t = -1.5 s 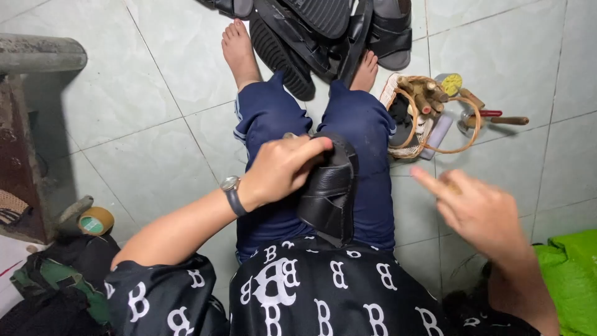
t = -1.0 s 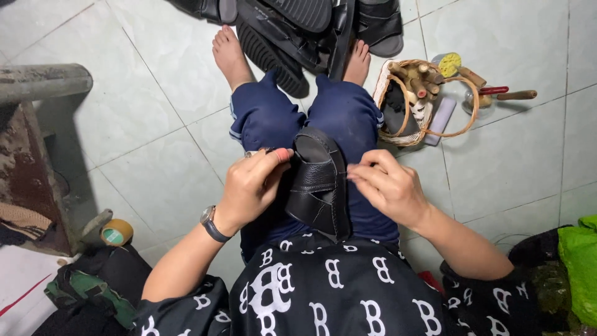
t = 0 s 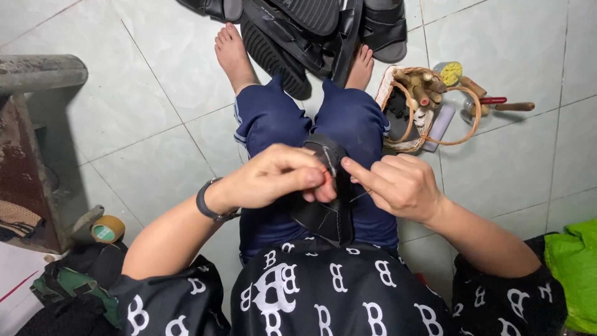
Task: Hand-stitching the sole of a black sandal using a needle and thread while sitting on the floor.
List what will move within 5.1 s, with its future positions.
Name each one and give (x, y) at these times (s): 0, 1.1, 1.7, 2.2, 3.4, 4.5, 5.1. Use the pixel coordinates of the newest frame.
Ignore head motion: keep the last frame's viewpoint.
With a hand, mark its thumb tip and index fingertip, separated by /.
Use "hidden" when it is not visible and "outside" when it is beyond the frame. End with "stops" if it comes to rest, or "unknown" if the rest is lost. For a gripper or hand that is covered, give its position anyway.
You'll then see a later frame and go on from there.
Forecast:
black cross-strap sandal: (328, 194) (333, 190) (329, 186) (331, 190) (330, 194) (322, 180) (323, 186)
wooden-handled stitching awl: hidden hidden hidden hidden (451, 191) (383, 178) (444, 141)
black stitching thread: (358, 196) hidden hidden hidden (383, 183) hidden (275, 143)
left hand: (320, 176)/(330, 192) (347, 194)/(333, 159) (319, 183)/(317, 153) (303, 166)/(305, 168) (309, 172)/(327, 157) (305, 151)/(286, 152) (227, 121)/(229, 130)
right hand: (358, 174)/(342, 158) (367, 184)/(348, 165) (355, 181)/(349, 163) (357, 190)/(348, 161) (445, 207)/(415, 176) (354, 180)/(351, 146) (434, 148)/(437, 117)

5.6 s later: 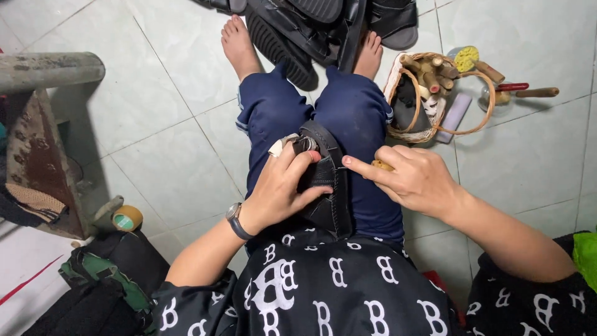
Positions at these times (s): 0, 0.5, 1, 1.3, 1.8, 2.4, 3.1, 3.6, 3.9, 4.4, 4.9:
black cross-strap sandal: (327, 182) (327, 182) (326, 180) (327, 181) (319, 187) (319, 198) (321, 193) (318, 184) (318, 180) stops
wooden-handled stitching awl: (382, 166) (380, 166) (378, 172) (367, 174) hidden hidden (384, 187) (376, 206) (389, 178) hidden hidden
black stitching thread: hidden hidden hidden hidden hidden hidden hidden hidden (350, 177) (352, 180) (271, 154)
left hand: (331, 189)/(320, 157) (333, 189)/(319, 159) (337, 188)/(323, 142) (341, 186)/(327, 140) (292, 175)/(289, 173) (311, 191)/(319, 188) (314, 172)/(320, 160) (291, 165)/(305, 155) (293, 162)/(300, 153) (299, 160)/(304, 151) (183, 146)/(184, 125)
right hand: (369, 174)/(345, 160) (372, 173)/(341, 158) (374, 172)/(344, 157) (367, 173)/(344, 153) (352, 179)/(351, 164) (347, 193)/(346, 171) (378, 188)/(355, 168) (352, 202)/(342, 203) (366, 174)/(360, 159) (364, 173)/(351, 166) unknown

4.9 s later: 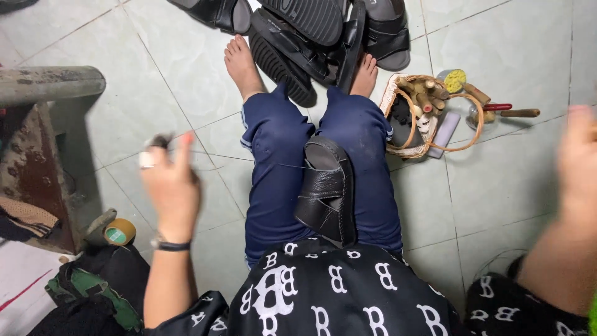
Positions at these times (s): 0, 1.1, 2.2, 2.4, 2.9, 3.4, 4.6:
wooden-handled stitching awl: hidden (386, 172) hidden hidden (391, 196) stops
black stitching thread: (275, 164) (283, 149) hidden hidden hidden hidden hidden
left hand: (189, 156)/(191, 136) (236, 135)/(226, 110) (349, 198)/(323, 134) (350, 192)/(321, 131) (320, 152)/(306, 103) outside (340, 3)/outside

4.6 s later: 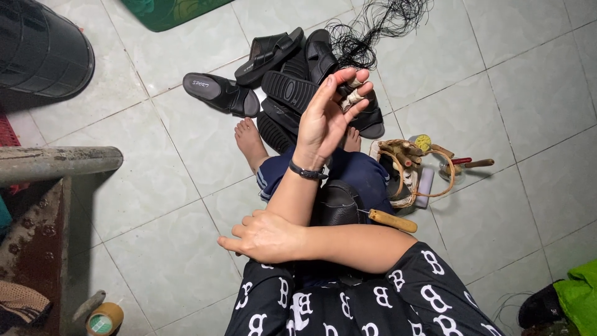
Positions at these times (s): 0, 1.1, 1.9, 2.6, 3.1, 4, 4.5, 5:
black cross-strap sandal: (338, 213) (338, 213) (338, 213) (338, 228) (338, 228) (337, 228) (337, 228) (347, 233)
left hand: (327, 77)/(352, 70) (309, 80)/(327, 87) (368, 165)/(368, 140) (370, 164)/(370, 141) (374, 142)/(392, 126) (361, 153)/(359, 114) (365, 161)/(365, 112) (372, 144)/(391, 93)

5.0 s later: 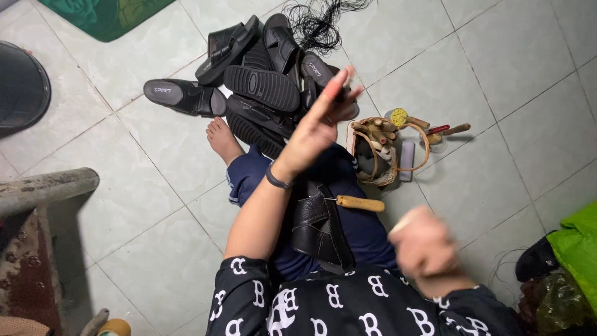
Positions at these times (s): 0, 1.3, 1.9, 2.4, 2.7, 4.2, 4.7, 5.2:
left hand: (334, 134)/(346, 76) (303, 132)/(369, 98) (343, 139)/(378, 103) (337, 232)/(381, 197) (338, 286)/(376, 259) (308, 248)/(320, 229) unknown
right hand: (399, 238)/(402, 237) (348, 144)/(356, 125) (357, 129)/(358, 133) (379, 171)/(369, 154) (369, 215)/(342, 198) (318, 222)/(303, 202) (323, 259)/(319, 242) (268, 176)/(302, 171)

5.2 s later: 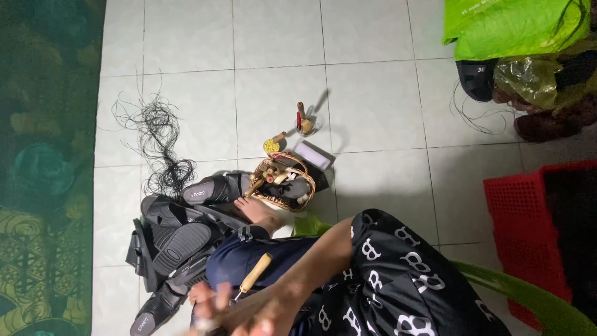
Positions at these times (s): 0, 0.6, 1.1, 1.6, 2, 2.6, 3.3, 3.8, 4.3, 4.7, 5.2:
black cross-strap sandal: (265, 301) (265, 301) (265, 301) (265, 301) (246, 304) (264, 310) (270, 306) (257, 311) stops
wooden-handled stitching awl: (256, 273) (256, 273) (256, 273) (249, 287) (257, 267) hidden hidden hidden (281, 256) hidden hidden
right hand: (207, 303)/(210, 285) (292, 285)/(275, 292) (238, 327)/(190, 320) (251, 291)/(267, 275) (267, 269)/(246, 267) (278, 278)/(267, 272) (282, 277)/(267, 272) (297, 270)/(277, 286) (280, 268)/(261, 262) (272, 265)/(268, 270) (273, 256)/(261, 264)

